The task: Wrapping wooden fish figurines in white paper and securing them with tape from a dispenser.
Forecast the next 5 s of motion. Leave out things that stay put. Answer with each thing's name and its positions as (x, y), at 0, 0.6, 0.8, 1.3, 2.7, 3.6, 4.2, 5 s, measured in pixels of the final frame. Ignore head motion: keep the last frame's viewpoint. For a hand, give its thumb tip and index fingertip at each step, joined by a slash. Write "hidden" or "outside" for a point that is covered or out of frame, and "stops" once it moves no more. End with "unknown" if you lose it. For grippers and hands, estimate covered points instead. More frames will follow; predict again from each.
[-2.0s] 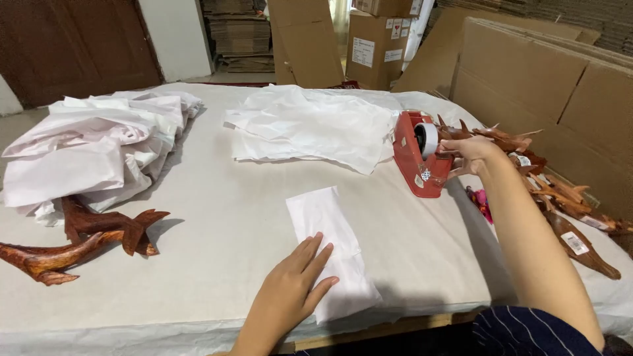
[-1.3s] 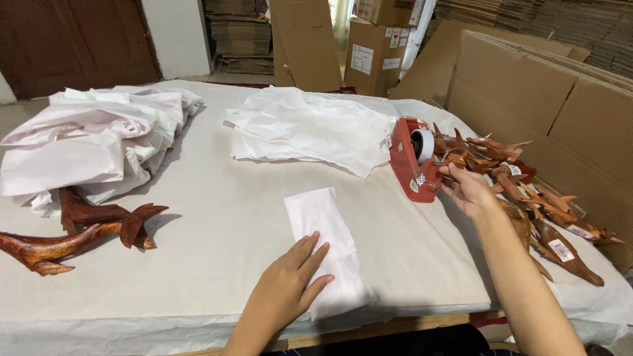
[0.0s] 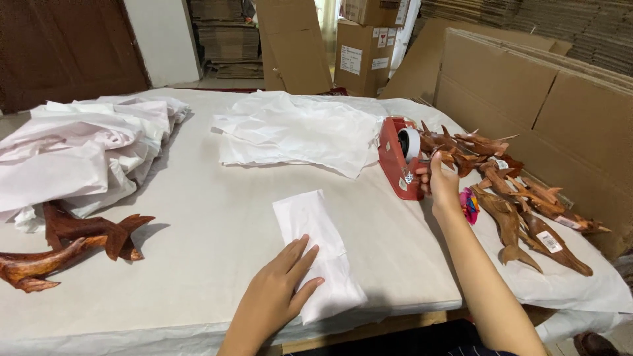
white paper-wrapped parcel: (319, 255) (319, 255) (319, 255) (319, 255) (317, 257) (317, 256) (318, 255) (328, 235)
strip of clear tape: (419, 158) (419, 160) (419, 161) (413, 169) (320, 246) (327, 253) (318, 258) hidden
left hand: (320, 280)/(315, 249) (319, 279)/(315, 249) (320, 280)/(314, 249) (320, 280)/(316, 249) (323, 282)/(315, 249) (323, 282)/(314, 264) (318, 277)/(318, 261) (287, 261)/(288, 234)
right hand: (438, 152)/(419, 172) (426, 157)/(418, 166) (423, 159)/(417, 168) (425, 165)/(413, 172) (326, 241)/(323, 246) (327, 257)/(343, 247) (363, 264)/(320, 261) (360, 268)/(348, 241)

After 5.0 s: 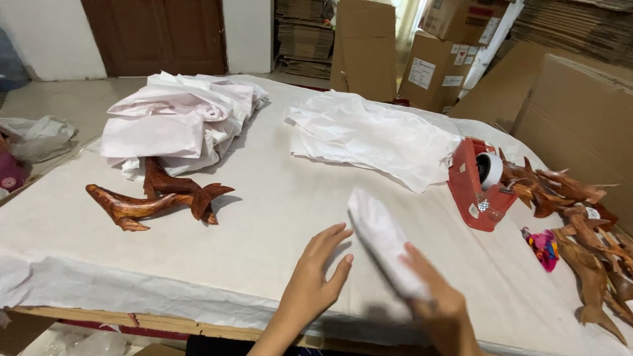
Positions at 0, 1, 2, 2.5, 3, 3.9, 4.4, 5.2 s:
white paper-wrapped parcel: (388, 243) (246, 68) (209, 82) stops
white wrapping paper sheet: (371, 134) (371, 134) (371, 134) (378, 130) (371, 135) (362, 224) (360, 239) (355, 239)
right hand: (414, 285)/(407, 254) (293, 79)/(278, 84) (230, 83)/(243, 90) (337, 158)/(340, 142) (372, 157)/(371, 160) (399, 281)/(398, 282) (385, 207)/(378, 195) (399, 200)/(402, 195)

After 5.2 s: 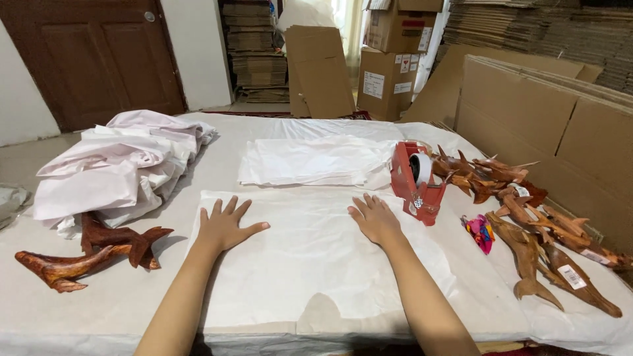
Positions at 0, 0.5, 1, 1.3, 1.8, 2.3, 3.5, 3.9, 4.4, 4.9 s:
white wrapping paper sheet: (312, 252) (311, 253) (304, 254) (297, 253) stops
dark wooden fish with barcode sticker: (109, 236) (109, 236) (109, 236) (109, 236) (104, 235) (163, 205) (308, 238) stops
left hand: (269, 222)/(250, 203) (264, 223)/(246, 204) (248, 210)/(228, 201) (234, 212)/(227, 202) (151, 237)/(145, 222) (127, 197)/(136, 180) (277, 225)/(266, 225) (278, 226)/(270, 224) (292, 242)/(288, 229) (289, 245)/(290, 231)
right hand: (349, 207)/(354, 201) (347, 214)/(353, 202) (347, 211)/(358, 200) (346, 212)/(357, 201) (348, 213)/(358, 201) (347, 214)/(358, 197) (352, 235)/(348, 228) stops

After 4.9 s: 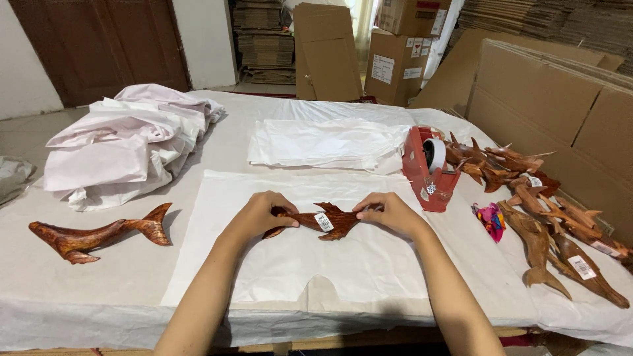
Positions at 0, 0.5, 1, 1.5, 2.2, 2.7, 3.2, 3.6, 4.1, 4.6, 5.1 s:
white wrapping paper sheet: (311, 238) (311, 238) (311, 238) (311, 238) (311, 238) (313, 250) (312, 250) (313, 223) stops
left hand: (297, 227)/(298, 214) (299, 222)/(301, 212) (299, 218)/(298, 210) (302, 218)/(302, 209) (300, 205)/(300, 197) (243, 338)/(255, 284) (183, 307)/(205, 289) (207, 207)/(211, 201) (221, 211)/(220, 198) (331, 230)/(337, 218) (330, 228)/(337, 215)
right hand: (357, 220)/(353, 211) (355, 223)/(351, 212) (354, 219)/(350, 208) (353, 217)/(350, 208) (363, 282)/(356, 266) (402, 327)/(393, 288) (447, 304)/(429, 295) (419, 211)/(414, 210) (404, 217)/(407, 217) (403, 218)/(409, 218) (332, 195)/(331, 177)

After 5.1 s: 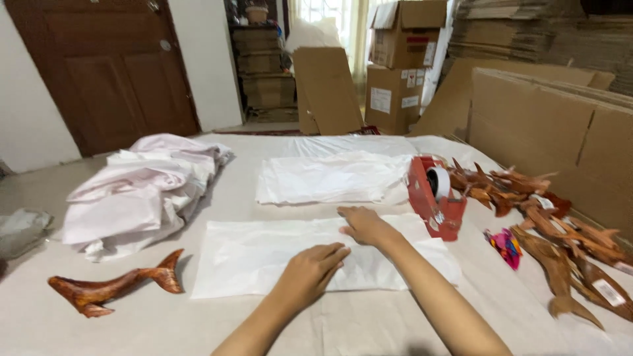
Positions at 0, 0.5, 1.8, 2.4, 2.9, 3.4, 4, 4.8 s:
white wrapping paper sheet: (324, 255) (328, 255) (321, 265) (316, 268) (311, 269) (344, 270) (350, 261) (344, 266)
left hand: (341, 264)/(348, 249) (342, 263)/(348, 251) (225, 270)/(230, 243) (294, 289)/(311, 256) (333, 290)/(350, 275) (322, 278)/(334, 261) (333, 302)/(347, 286) (323, 295)/(334, 283)
right hand: (341, 228)/(339, 209) (347, 235)/(354, 234) (354, 272)/(351, 271) (372, 279)/(369, 281) (396, 262)/(392, 242) outside/(382, 345) (384, 310)/(364, 297) (363, 355)/(361, 293)

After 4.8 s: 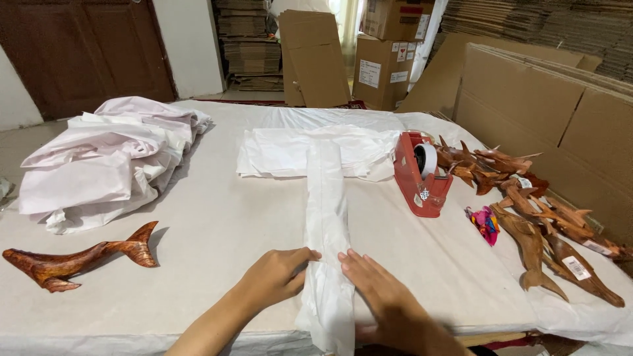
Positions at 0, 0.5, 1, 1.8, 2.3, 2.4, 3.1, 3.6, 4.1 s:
white wrapping paper sheet: (327, 240) (326, 239) (323, 236) (312, 214) stops
left hand: (305, 269)/(317, 258) (301, 266)/(316, 255) (308, 281)/(319, 278) (306, 236)/(301, 249) (302, 220)/(302, 226) (302, 217)/(301, 222) (304, 194)/(304, 200) (300, 208)/(300, 207) (294, 216)/(283, 197)
right hand: (344, 326)/(345, 268) (361, 289)/(346, 262) (353, 307)/(333, 283) (327, 224)/(345, 235) (327, 227)/(318, 210) (326, 228)/(318, 212) (322, 241)/(318, 219) (325, 236)/(328, 213) (328, 231)/(319, 215)

